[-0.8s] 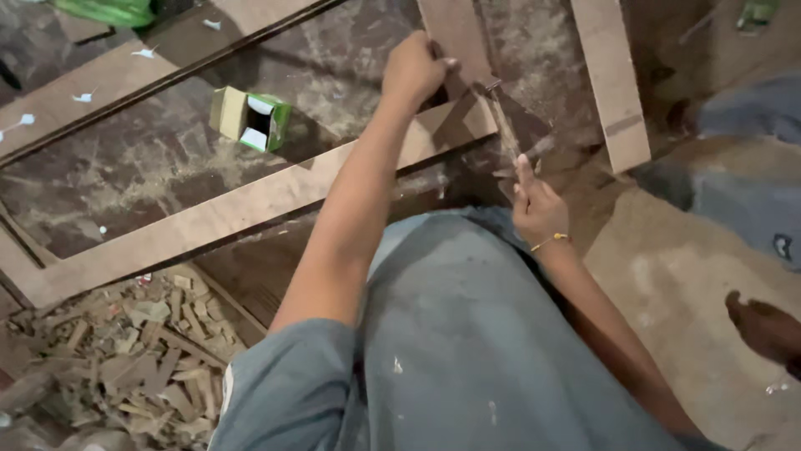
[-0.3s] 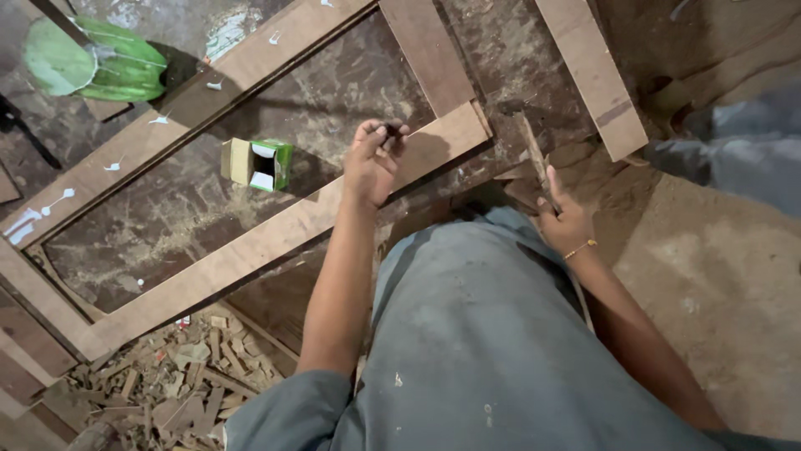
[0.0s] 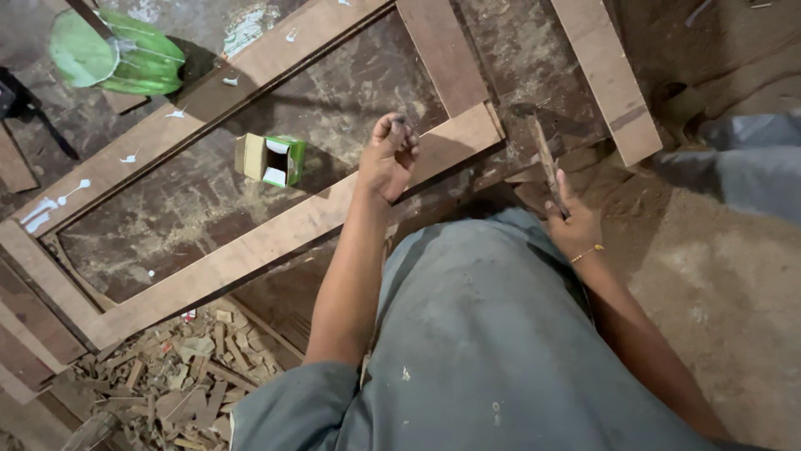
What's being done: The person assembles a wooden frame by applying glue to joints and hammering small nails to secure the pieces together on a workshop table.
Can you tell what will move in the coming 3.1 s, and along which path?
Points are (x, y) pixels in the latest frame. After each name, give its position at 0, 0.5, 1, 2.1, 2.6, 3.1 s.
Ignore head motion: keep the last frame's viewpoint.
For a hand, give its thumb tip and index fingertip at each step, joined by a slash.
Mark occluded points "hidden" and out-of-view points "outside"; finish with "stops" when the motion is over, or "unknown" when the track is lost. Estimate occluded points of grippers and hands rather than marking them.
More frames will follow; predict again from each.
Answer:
wooden-handled hammer: (543, 152) (537, 164) (517, 148) (528, 142) (514, 130) (506, 163)
bunch of small dark nails: (400, 130) (438, 114) (455, 106) (442, 102) (422, 99) (425, 100)
left hand: (398, 124)/(398, 120) (446, 117)/(446, 106) (458, 107)/(459, 99) (448, 105)/(448, 90) (419, 91)/(422, 84) (421, 87)/(425, 86)
right hand: (548, 203)/(562, 167) (541, 208)/(557, 172) (532, 203)/(538, 167) (538, 195)/(544, 176) (537, 189)/(532, 157) (529, 196)/(547, 191)

